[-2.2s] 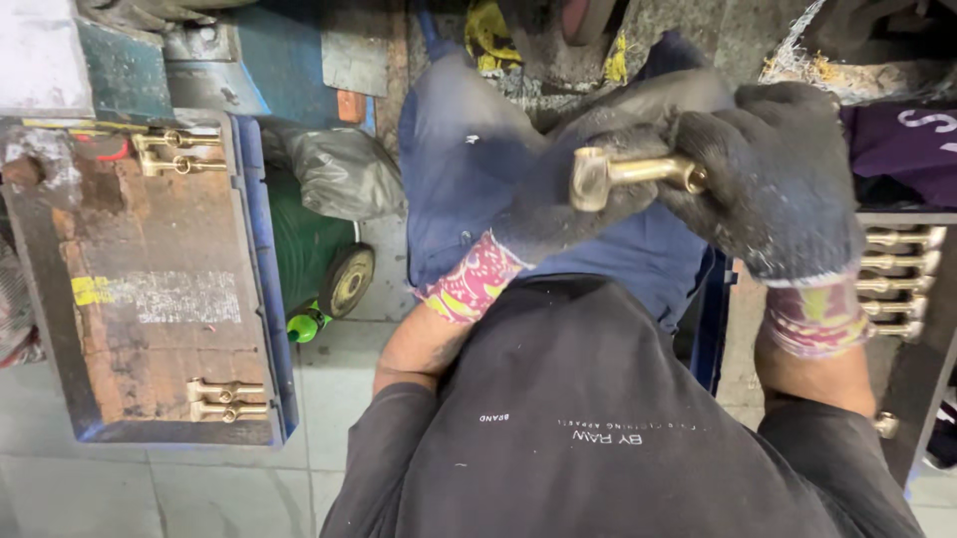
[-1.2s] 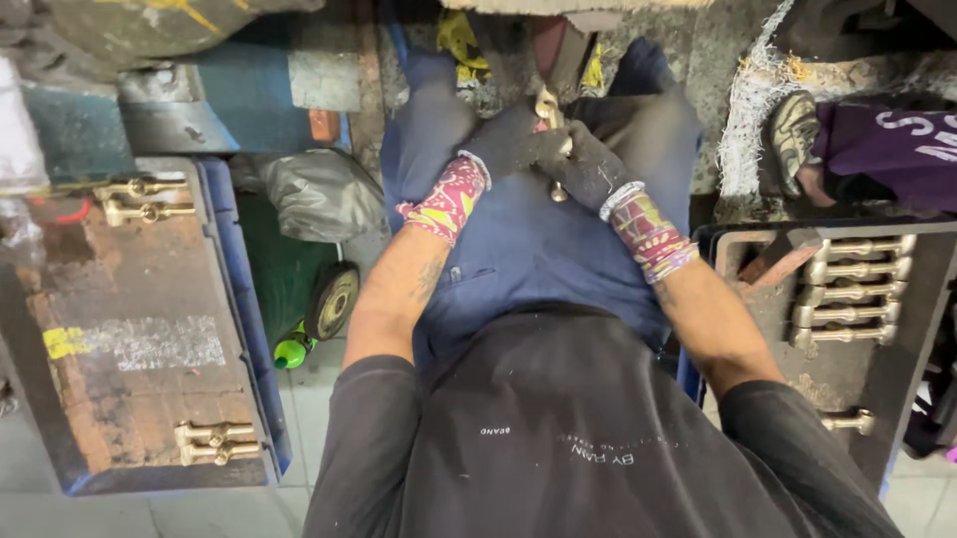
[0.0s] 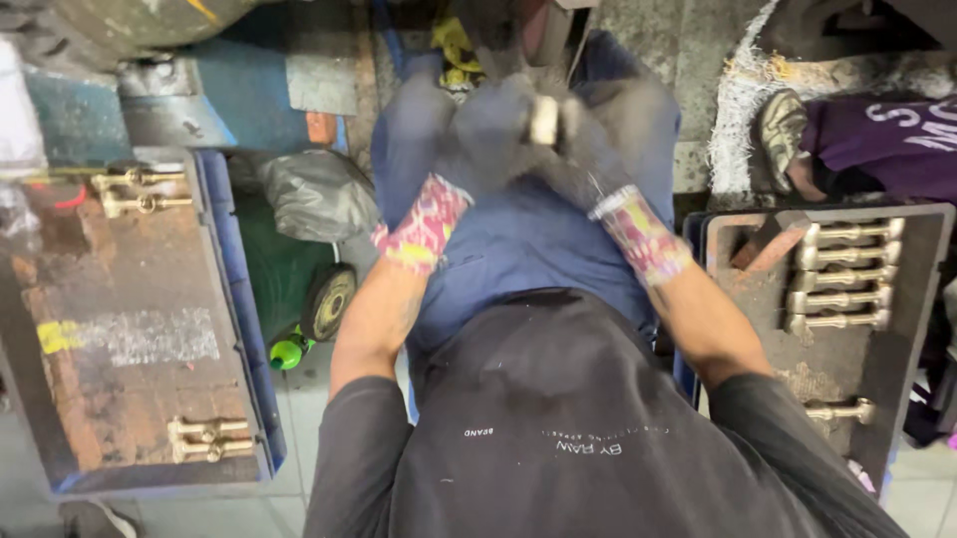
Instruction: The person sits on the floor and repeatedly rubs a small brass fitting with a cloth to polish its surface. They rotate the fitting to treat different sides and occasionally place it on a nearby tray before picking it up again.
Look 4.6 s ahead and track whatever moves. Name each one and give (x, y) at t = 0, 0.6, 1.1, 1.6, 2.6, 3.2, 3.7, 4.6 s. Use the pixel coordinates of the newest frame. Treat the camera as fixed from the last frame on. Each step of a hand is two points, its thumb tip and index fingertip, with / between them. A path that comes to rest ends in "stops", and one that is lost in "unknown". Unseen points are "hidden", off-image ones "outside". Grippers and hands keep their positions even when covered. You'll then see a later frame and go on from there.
brass fitting: (544, 126) (545, 131) (505, 122) (520, 111) (514, 107) (499, 106) (569, 221) (525, 109)
left hand: (550, 144)/(538, 98) (525, 156)/(523, 121) (489, 145)/(485, 136) (502, 139)/(500, 121) (505, 130)/(505, 100) (489, 141)/(483, 117) (506, 221)/(511, 198) (512, 142)/(503, 120)
right hand: (530, 146)/(554, 117) (530, 162)/(539, 132) (497, 137)/(496, 124) (503, 127)/(508, 107) (497, 124)/(503, 109) (486, 125)/(491, 118) (538, 233)/(556, 186) (516, 128)/(522, 120)

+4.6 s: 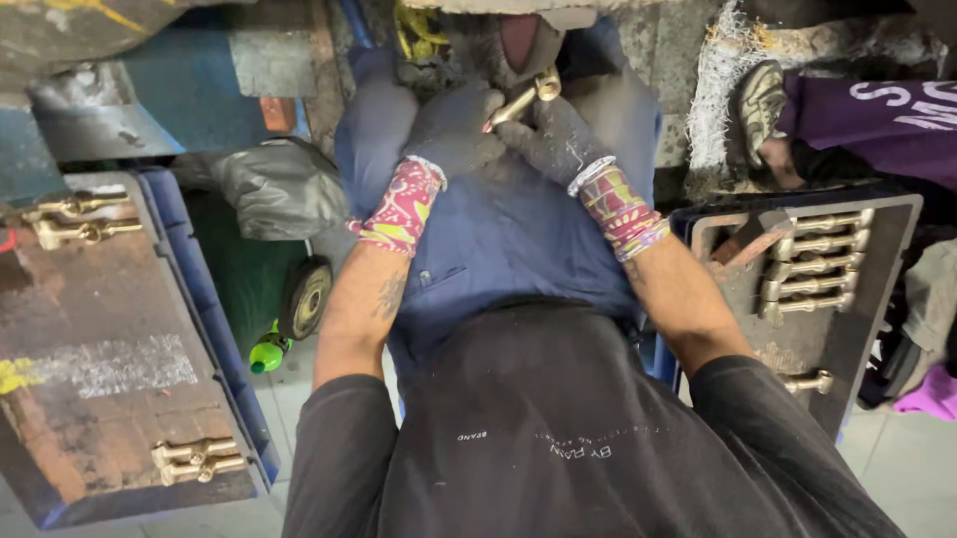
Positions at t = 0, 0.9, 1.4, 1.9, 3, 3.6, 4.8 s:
brass fitting: (513, 108) (568, 203) (543, 172) (494, 122) (552, 197) (525, 98) (512, 107)
small pink polishing cloth: (489, 126) hidden hidden (472, 130) (507, 214) (510, 149) (499, 157)
left hand: (499, 144)/(488, 119) (501, 211)/(506, 190) (504, 199)/(502, 183) (479, 158)/(466, 130) (534, 204)/(519, 161) (532, 110)/(528, 129) (518, 118)/(519, 133)
right hand: (503, 130)/(509, 119) (571, 191)/(568, 158) (530, 203)/(537, 163) (488, 143)/(484, 140) (556, 233)/(543, 176) (534, 135)/(551, 121) (512, 144)/(538, 127)

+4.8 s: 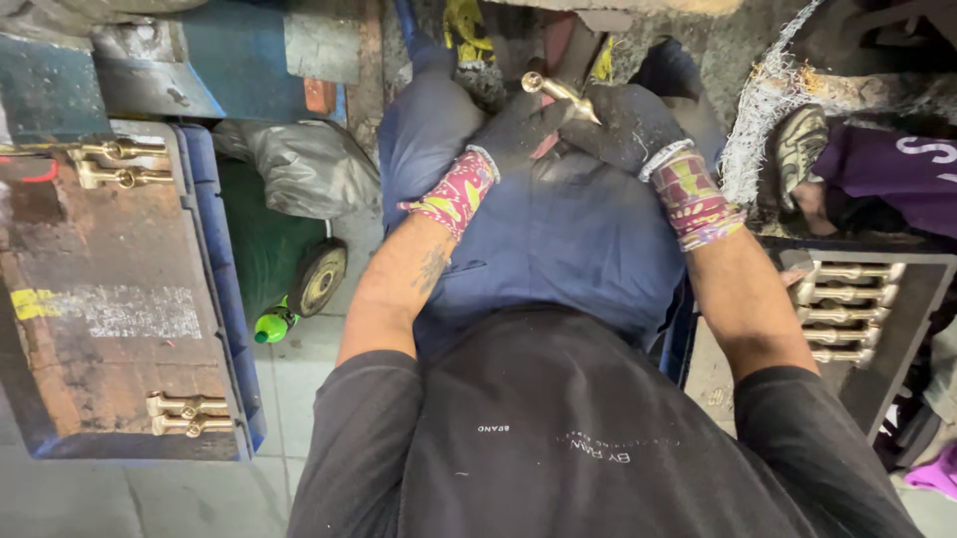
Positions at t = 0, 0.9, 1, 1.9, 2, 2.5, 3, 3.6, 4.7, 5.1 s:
brass fitting: (565, 94) (598, 98) (594, 100) (659, 259) (663, 265) (612, 175) (571, 138) (565, 132) (560, 121) (543, 115)
small pink polishing cloth: (544, 145) (575, 144) (574, 149) (577, 176) (577, 179) (579, 201) (563, 116) (556, 104) (528, 116) (517, 104)
left hand: (570, 106)/(567, 123) (606, 114)/(591, 140) (601, 113)/(590, 136) (633, 213)/(690, 249) (645, 218)/(689, 251) (606, 218)/(593, 170) (586, 137)/(553, 128) (571, 128)/(555, 123) (559, 125)/(544, 118) (540, 112)/(529, 112)
right hand: (563, 130)/(590, 117) (594, 131)/(605, 120) (588, 129)/(599, 119) (653, 295)/(694, 228) (655, 303)/(694, 232) (614, 224)/(629, 163) (559, 149)/(546, 142) (553, 149)/(542, 138) (552, 142)/(560, 138) (530, 131)/(538, 125)

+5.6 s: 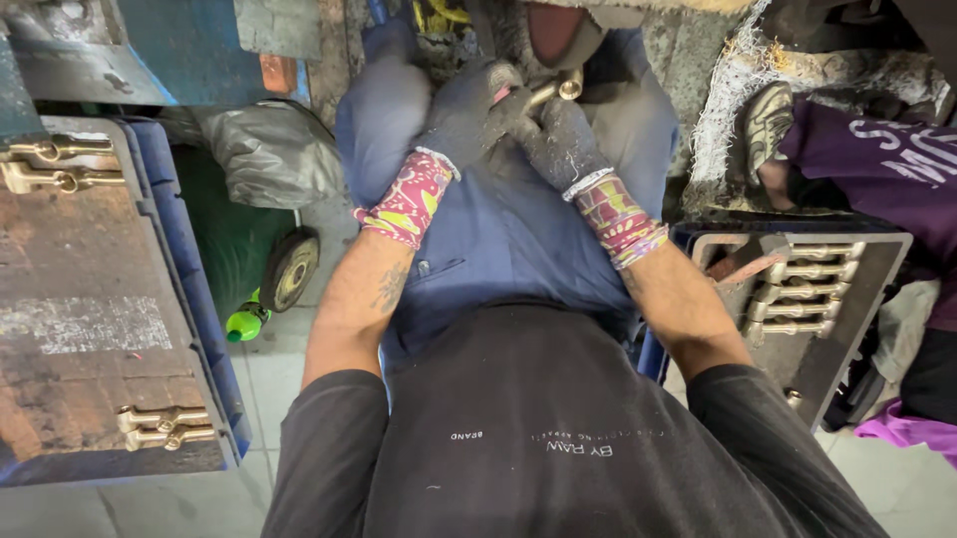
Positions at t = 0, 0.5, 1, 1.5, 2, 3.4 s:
brass fitting: (538, 97) (529, 92) (545, 94) (522, 89) (600, 251) (531, 119)
left hand: (528, 101)/(514, 92) (511, 95)/(504, 90) (529, 94)/(516, 79) (512, 88)/(496, 82) (573, 324)/(574, 283) (536, 118)/(517, 115)
right hand: (515, 123)/(526, 120) (497, 115)/(501, 108) (516, 117)/(525, 113) (492, 112)/(495, 115) (577, 240)/(577, 195) (518, 139)/(529, 120)

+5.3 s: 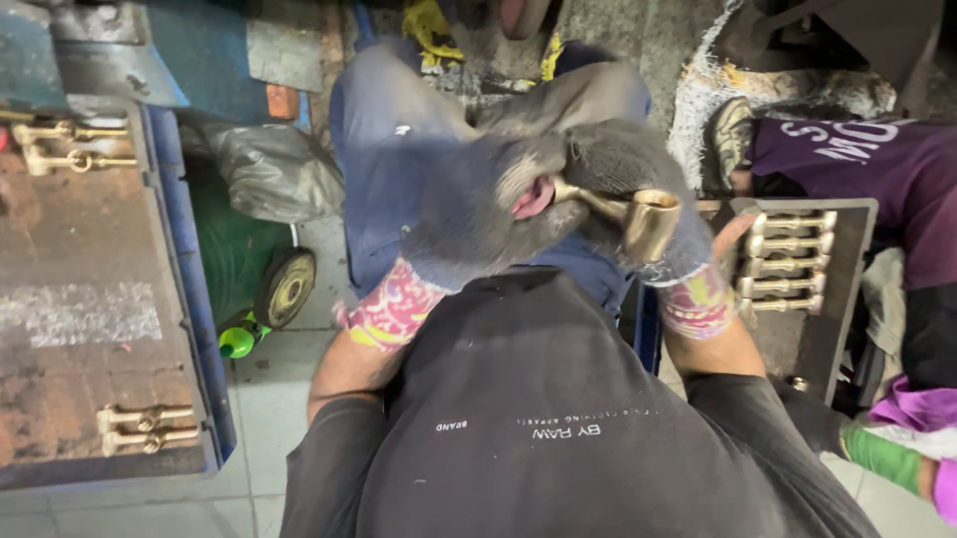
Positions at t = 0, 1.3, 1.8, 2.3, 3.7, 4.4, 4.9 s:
brass fitting: (610, 208) (563, 224) (559, 209) (512, 129) (502, 97) (601, 239) (729, 203)
small pink polishing cloth: (534, 197) (513, 206) (526, 215) (492, 141) (482, 104) (571, 238) (579, 201)
left hand: (574, 215)/(557, 158) (544, 238)/(535, 162) (565, 240)/(566, 165) (521, 109)/(508, 102) (515, 127)/(503, 88) (583, 261)/(603, 185) (602, 220)/(612, 175)
right hand: (635, 167)/(612, 155) (556, 211)/(560, 157) (570, 215)/(565, 169) (500, 147)/(493, 119) (500, 143)/(493, 114) (583, 200)/(575, 161) (697, 220)/(707, 204)

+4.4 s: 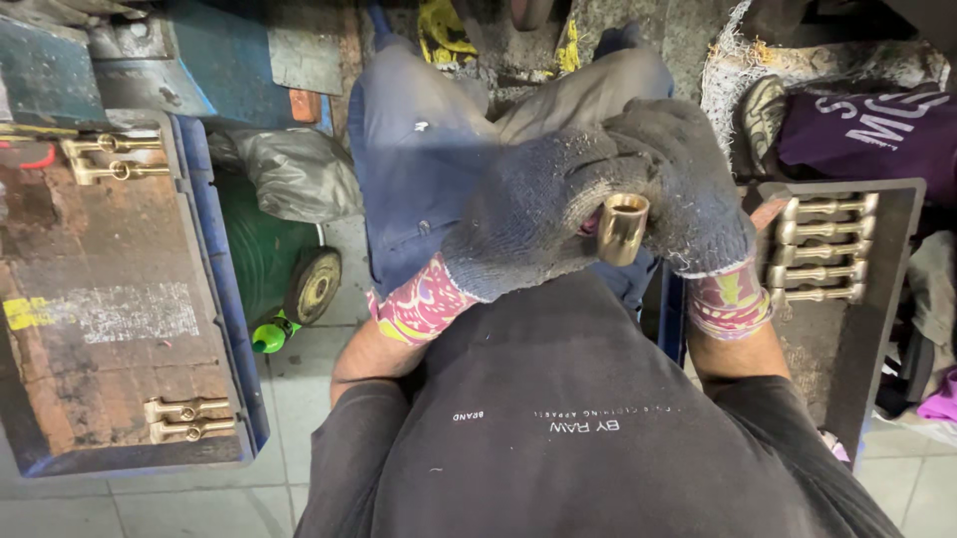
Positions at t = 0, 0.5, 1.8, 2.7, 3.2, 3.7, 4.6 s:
brass fitting: (622, 224) (765, 187) (848, 294) hidden hidden hidden hidden
brass fitting: (187, 407) (187, 407) (187, 407) (187, 407) (112, 448) (15, 407) (518, 177)
small pink polishing cloth: (591, 223) (600, 187) (606, 202) (163, 287) (157, 322) (149, 364) (530, 196)
left hand: (604, 247)/(622, 168) (624, 205)/(634, 159) (624, 195)/(610, 201) (181, 284)/(175, 293) (177, 412)/(165, 432) (204, 355)/(175, 345) (564, 219)/(529, 207)
right hand: (606, 186)/(595, 146) (730, 205)/(741, 189) (778, 229)/(823, 203) (521, 108)/(534, 89) (544, 120)/(550, 106) (497, 163)/(504, 132) (518, 223)/(530, 162)

